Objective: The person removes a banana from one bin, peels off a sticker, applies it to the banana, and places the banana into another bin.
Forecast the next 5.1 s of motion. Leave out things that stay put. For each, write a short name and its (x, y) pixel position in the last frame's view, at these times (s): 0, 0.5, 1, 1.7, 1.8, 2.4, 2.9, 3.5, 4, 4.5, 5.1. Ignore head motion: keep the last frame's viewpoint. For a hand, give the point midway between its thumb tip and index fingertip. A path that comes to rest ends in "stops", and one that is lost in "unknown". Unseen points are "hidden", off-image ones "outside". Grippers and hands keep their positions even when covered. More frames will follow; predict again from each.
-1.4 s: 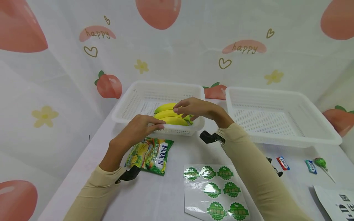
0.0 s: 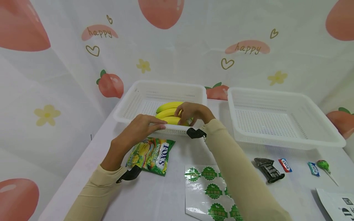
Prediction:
yellow banana: (174, 120) (177, 106) (200, 121) (208, 147) (208, 147) (210, 144) stops
round green sticker: (193, 174) (193, 174) (193, 174) (193, 174) (193, 174) (193, 174) (193, 174) (192, 167) (194, 167) (193, 164) (200, 154)
white sheet of green stickers: (215, 193) (215, 193) (215, 193) (215, 193) (215, 193) (215, 193) (215, 193) (210, 187) stops
left hand: (163, 127) (164, 127) (163, 126) (163, 126) (163, 126) (184, 147) (193, 172) (193, 168) (197, 166) (195, 167) (196, 157)
right hand: (175, 121) (184, 107) (210, 126) (215, 148) (216, 148) (217, 144) (218, 143) (206, 155) (195, 171) (199, 169) (206, 161)

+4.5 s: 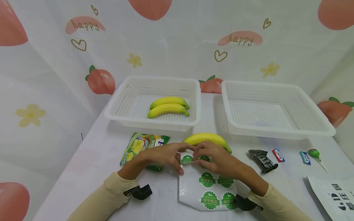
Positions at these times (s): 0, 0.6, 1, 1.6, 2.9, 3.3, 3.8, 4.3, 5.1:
yellow banana: (207, 138) (207, 138) (207, 138) (207, 139) (207, 142) (207, 143) (207, 143) (208, 144) (211, 147)
round green sticker: (188, 160) (195, 150) (200, 145) (206, 139) (205, 142) (204, 144) (204, 143) (206, 143) (211, 146)
left hand: (190, 163) (191, 153) (195, 147) (202, 138) (203, 144) (202, 146) (200, 144) (207, 143) (233, 122)
right hand: (194, 164) (201, 156) (205, 144) (210, 140) (205, 144) (205, 146) (207, 145) (213, 148) (217, 149)

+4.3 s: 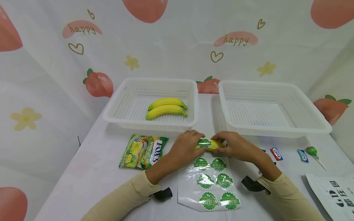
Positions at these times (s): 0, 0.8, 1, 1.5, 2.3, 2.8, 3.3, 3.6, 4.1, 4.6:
yellow banana: (206, 144) (209, 147) (218, 147) (253, 117) (253, 109) (250, 118) (250, 121) stops
round green sticker: (204, 143) (209, 146) (219, 146) (257, 116) (253, 107) (251, 117) (251, 120) stops
left hand: (205, 143) (231, 121) stops
right hand: (211, 148) (216, 149) (227, 147) (266, 119) (261, 111) (260, 121) (261, 123) (259, 115) (251, 119) (250, 127)

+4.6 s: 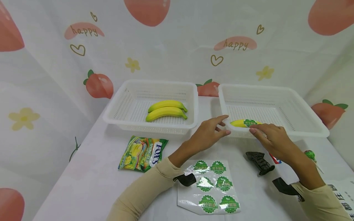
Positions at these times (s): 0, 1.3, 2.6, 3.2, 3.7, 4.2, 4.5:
yellow banana: (166, 112) (166, 112) (166, 112) (167, 113) (163, 114) (162, 104) (172, 101)
left hand: (229, 125) (167, 127) stops
right hand: (249, 129) (247, 127) (168, 102) (166, 108) (169, 115) (169, 106) (181, 104)

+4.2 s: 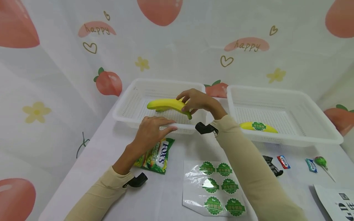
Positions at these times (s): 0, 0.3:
yellow banana: (170, 104) (181, 101)
right hand: (177, 106) (189, 104)

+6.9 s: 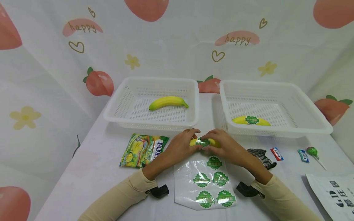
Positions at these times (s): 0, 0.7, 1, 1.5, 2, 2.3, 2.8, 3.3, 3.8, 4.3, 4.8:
yellow banana: (205, 142) (205, 142) (205, 144) (205, 145) (205, 146) (205, 146) (206, 146) (212, 149) (214, 147) (251, 121) (254, 100)
round green sticker: (202, 142) (203, 143) (202, 144) (202, 145) (203, 146) (202, 146) (203, 145) (208, 146) (213, 147) (252, 120) (254, 99)
left hand: (200, 141) (201, 144) (202, 146) (200, 147) (201, 147) (200, 147) (200, 147) (224, 132) (230, 121) stops
right hand: (202, 145) (203, 145) (202, 146) (203, 148) (203, 148) (204, 148) (210, 149) (216, 151) (223, 151) (263, 126) (264, 104)

